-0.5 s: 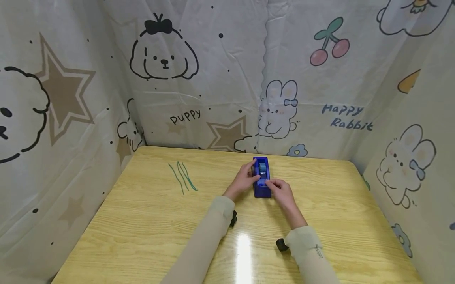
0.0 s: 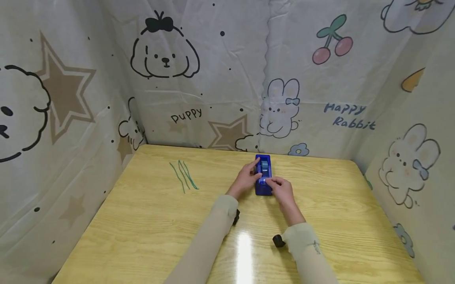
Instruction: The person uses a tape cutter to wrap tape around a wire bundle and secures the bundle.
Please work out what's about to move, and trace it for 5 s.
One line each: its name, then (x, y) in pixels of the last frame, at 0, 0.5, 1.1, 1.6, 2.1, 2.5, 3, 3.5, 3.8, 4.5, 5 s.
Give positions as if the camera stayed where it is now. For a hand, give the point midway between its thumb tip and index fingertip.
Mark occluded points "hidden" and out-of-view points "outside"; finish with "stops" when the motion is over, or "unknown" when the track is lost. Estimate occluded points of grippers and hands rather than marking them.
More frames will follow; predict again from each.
clear tape strip: (264, 176) (264, 175) (264, 173) (265, 173) (265, 175) (265, 177) (265, 179) (266, 182) (267, 184) (267, 188) (267, 190)
right hand: (265, 178) (265, 177) (264, 176) (264, 176) (264, 179) (264, 183) (265, 188) (265, 192) (265, 194) (266, 200) (267, 207)

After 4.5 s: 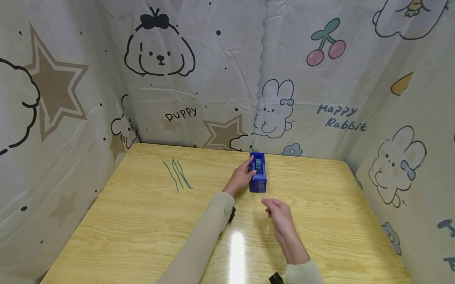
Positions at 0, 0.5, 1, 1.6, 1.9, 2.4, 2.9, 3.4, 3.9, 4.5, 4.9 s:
clear tape strip: (261, 187) (261, 189) (261, 193) (262, 197) (262, 199) (262, 206) (263, 212) (264, 217) stops
right hand: (260, 200) (260, 206) (260, 212) (261, 220) (261, 224) (262, 238) (263, 249) (264, 255) stops

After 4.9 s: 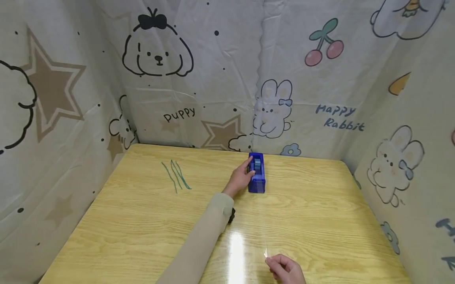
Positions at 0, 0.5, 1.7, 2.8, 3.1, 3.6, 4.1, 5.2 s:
left hand: (252, 162) (251, 162) (175, 159) (180, 169) (181, 170) (180, 169) (181, 171) (184, 173)

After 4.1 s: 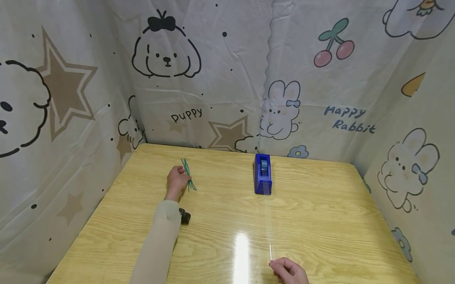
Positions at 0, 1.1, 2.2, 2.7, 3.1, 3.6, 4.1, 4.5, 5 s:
green wire bundle: (188, 174) (191, 173) (195, 178) (195, 178) (193, 173) (197, 174) (201, 174) (205, 176) (213, 176)
left hand: (187, 171) (191, 173) (193, 178) (192, 178) (191, 173) (195, 174) (199, 176) (204, 177) (211, 178)

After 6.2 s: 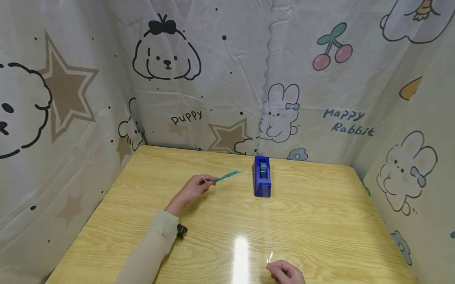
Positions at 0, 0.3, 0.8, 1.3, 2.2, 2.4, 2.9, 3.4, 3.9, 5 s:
green wire bundle: (220, 179) (221, 178) (225, 183) (231, 194) (231, 197) (234, 200) (245, 209) (253, 219) (262, 236) (275, 256)
left hand: (215, 180) (217, 179) (220, 184) (222, 194) (222, 196) (225, 199) (236, 208) (243, 216) (251, 231) (260, 251)
right hand: (267, 264) (267, 265) (268, 265) (269, 263) (268, 261) (268, 260) (266, 258) (262, 256) (260, 254) (263, 260)

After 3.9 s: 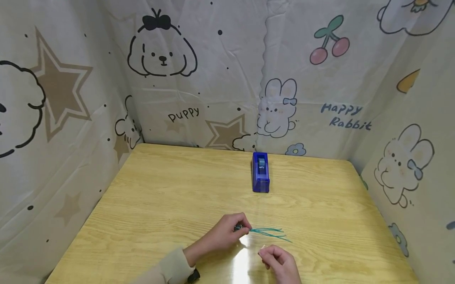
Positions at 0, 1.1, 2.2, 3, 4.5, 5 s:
green wire bundle: (261, 231) (273, 251) (272, 255) stops
left hand: (249, 227) (259, 247) stops
right hand: (259, 250) (261, 255) (260, 256) (260, 255) (264, 248) (282, 236)

